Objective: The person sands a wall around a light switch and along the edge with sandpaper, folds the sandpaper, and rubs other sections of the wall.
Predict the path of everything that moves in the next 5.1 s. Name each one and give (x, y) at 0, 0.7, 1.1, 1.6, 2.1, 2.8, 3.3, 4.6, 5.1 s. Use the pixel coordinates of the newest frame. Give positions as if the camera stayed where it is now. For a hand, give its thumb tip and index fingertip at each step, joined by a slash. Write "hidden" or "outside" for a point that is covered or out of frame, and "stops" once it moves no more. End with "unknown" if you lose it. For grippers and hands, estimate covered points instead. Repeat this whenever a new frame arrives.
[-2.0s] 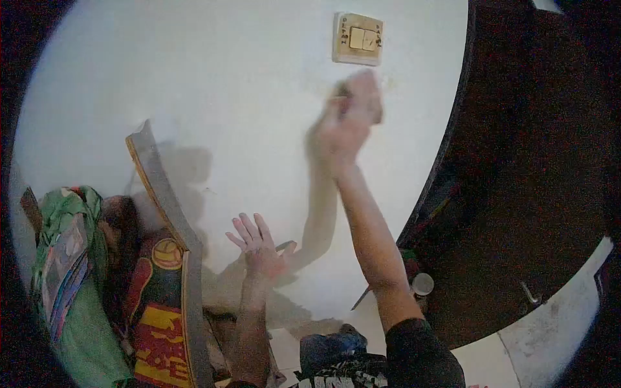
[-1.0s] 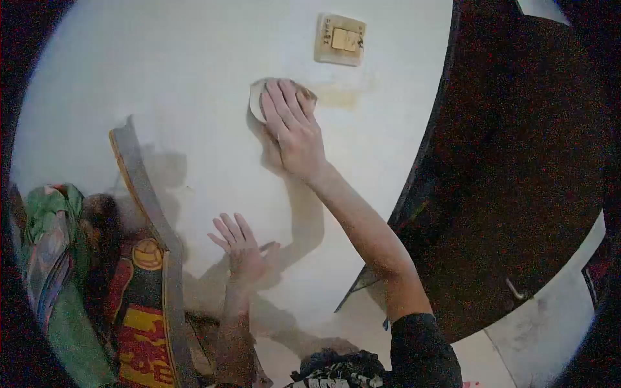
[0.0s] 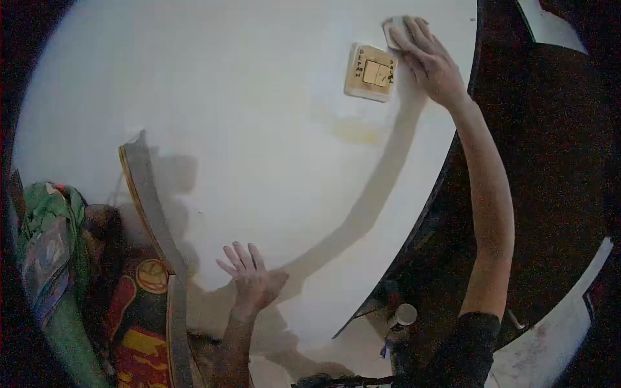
folded sandpaper sheet: (402, 35) (388, 6) (420, 24) (392, 13) (371, 5) (323, 59) (319, 104) (211, 274) (200, 155)
left hand: (284, 275)/(247, 246) (295, 277)/(258, 245) (295, 280)/(254, 245) (289, 293)/(253, 257) (291, 290)/(256, 256) (290, 287)/(257, 256) (289, 287)/(254, 255) (320, 313)/(316, 306) (296, 307)/(286, 309)
right hand: (406, 57)/(392, 34) (407, 28)/(373, 4) (441, 40)/(401, 21) (413, 30)/(370, 13) (386, 35)/(345, 4) (286, 64)/(319, 36) (283, 123)/(310, 81) (228, 293)/(204, 286) (197, 181)/(170, 158)

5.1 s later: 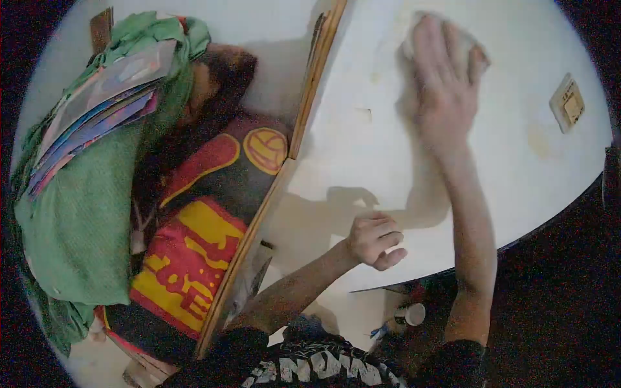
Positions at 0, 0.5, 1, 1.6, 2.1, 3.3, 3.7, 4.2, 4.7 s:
folded sandpaper sheet: (441, 48) (340, 186) (306, 182) (294, 173) (286, 167) (328, 115) (389, 31) (326, 152) (318, 141)
left hand: (408, 245)/(395, 241) (438, 303)/(429, 277) (401, 248)/(386, 240) (405, 231)/(392, 224) (385, 184)/(365, 186) (384, 215)/(373, 225) (297, 141)/(282, 129) (283, 110)/(270, 95) (279, 116)/(273, 98)
right hand: (412, 69)/(413, 29) (340, 204)/(332, 180) (291, 201)/(284, 184) (289, 212)/(278, 198) (287, 184)/(277, 168) (323, 147)/(308, 117) (386, 53)/(370, 19) (325, 163)/(307, 142) (321, 162)/(298, 137)

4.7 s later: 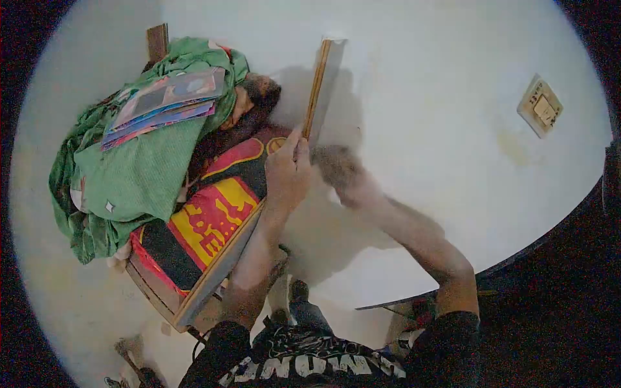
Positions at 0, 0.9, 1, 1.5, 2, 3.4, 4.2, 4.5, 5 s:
folded sandpaper sheet: (335, 162) (330, 184) (340, 172) (399, 155) (395, 287) (360, 219) (353, 215) (308, 194) (306, 193)
left hand: (304, 141)/(301, 127) (301, 140)/(299, 126) (308, 136)/(304, 121) (314, 136)/(308, 123) (334, 168)/(325, 152) (369, 233)/(365, 222) (362, 222)/(348, 209) (302, 186)/(297, 183) (297, 180)/(300, 185)
right hand: (336, 179)/(319, 158) (333, 210)/(320, 194) (338, 193)/(326, 174) (395, 176)/(391, 147) (397, 296)/(395, 291) (515, 239)/(519, 227) (442, 222)/(465, 196) (433, 226)/(448, 199) (429, 225)/(431, 202)

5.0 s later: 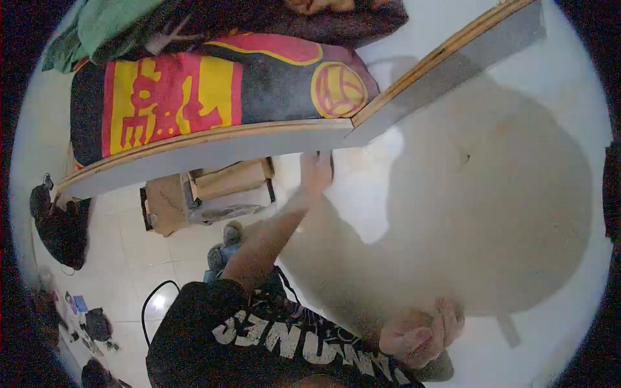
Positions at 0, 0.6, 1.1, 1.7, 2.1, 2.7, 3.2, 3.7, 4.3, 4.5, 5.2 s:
folded sandpaper sheet: (325, 165) (336, 180) (337, 167) (346, 211) (355, 219) (375, 241) (349, 185) (357, 188) (355, 213) (385, 246) (342, 385)
left hand: (326, 144)/(326, 151) (333, 181)/(328, 164) (340, 159)/(336, 151) (345, 221)/(345, 208) (358, 245)/(359, 236) (377, 262)/(378, 239) (356, 212)/(348, 187) (363, 207)/(353, 178) (366, 224)/(359, 204) (393, 261)/(381, 241) (393, 346)/(395, 329)
right hand: (410, 342)/(440, 323) (412, 331)/(432, 307) (409, 328)/(423, 314) (410, 319)/(426, 299) (416, 331)/(429, 311) (446, 359)/(460, 334) (404, 310)/(418, 294) (408, 310)/(416, 294) (361, 274)/(364, 272) (403, 344)/(413, 346) outside/(415, 382)

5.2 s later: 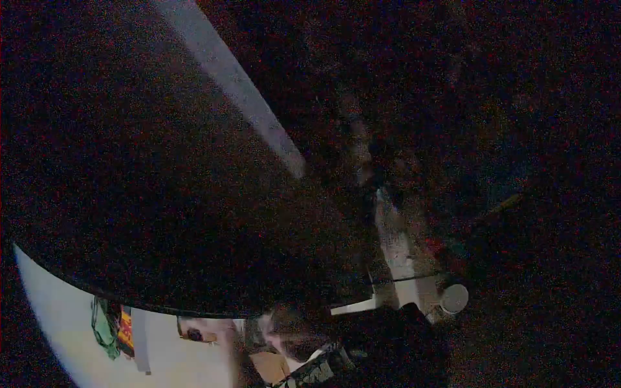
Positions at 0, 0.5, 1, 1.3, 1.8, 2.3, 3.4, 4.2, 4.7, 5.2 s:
folded sandpaper sheet: (194, 328) (197, 291) (191, 293) (142, 283) (126, 293) (139, 304) (195, 302) (125, 276) (127, 270) (136, 264)
left hand: (213, 286)/(202, 281) (214, 297)/(203, 286) (208, 294)/(186, 290) (167, 287)/(141, 285) (151, 297)/(126, 290) (164, 311)/(137, 297) (221, 304)/(192, 306) (141, 281)/(126, 270) (140, 274)/(134, 263) (150, 270)/(140, 262)
right hand: (270, 306)/(274, 278) (252, 314)/(273, 289) (265, 294)/(286, 265) (262, 289)/(282, 261) (255, 296)/(272, 267) (254, 307)/(272, 270) (265, 288)/(281, 260) (270, 293)/(287, 267) (271, 297)/(285, 264) (289, 289)/(297, 259)

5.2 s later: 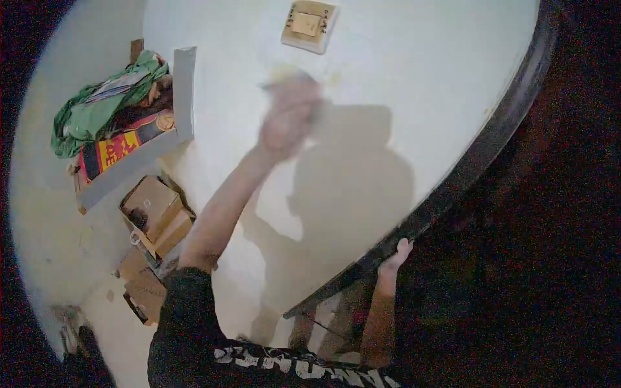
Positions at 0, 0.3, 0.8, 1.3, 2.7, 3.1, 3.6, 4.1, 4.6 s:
folded sandpaper sheet: (294, 92) (229, 99) (284, 136) (293, 161) (319, 203) (257, 190) (242, 172) (266, 208) (255, 139)
left hand: (303, 116)/(309, 98) (259, 103)/(255, 86) (294, 159)/(301, 140) (302, 178)/(306, 156) (336, 227)/(339, 205) (270, 202)/(266, 182) (255, 173)/(241, 162) (281, 221)/(268, 198) (272, 164)/(267, 133)
right hand: (400, 239)/(407, 223) (397, 239)/(408, 224) (403, 236)/(401, 224) (403, 237)/(405, 226) (403, 228)/(402, 222) (396, 241)/(401, 238) (432, 287)/(433, 282) (460, 352)/(460, 348) (452, 362)/(452, 360)

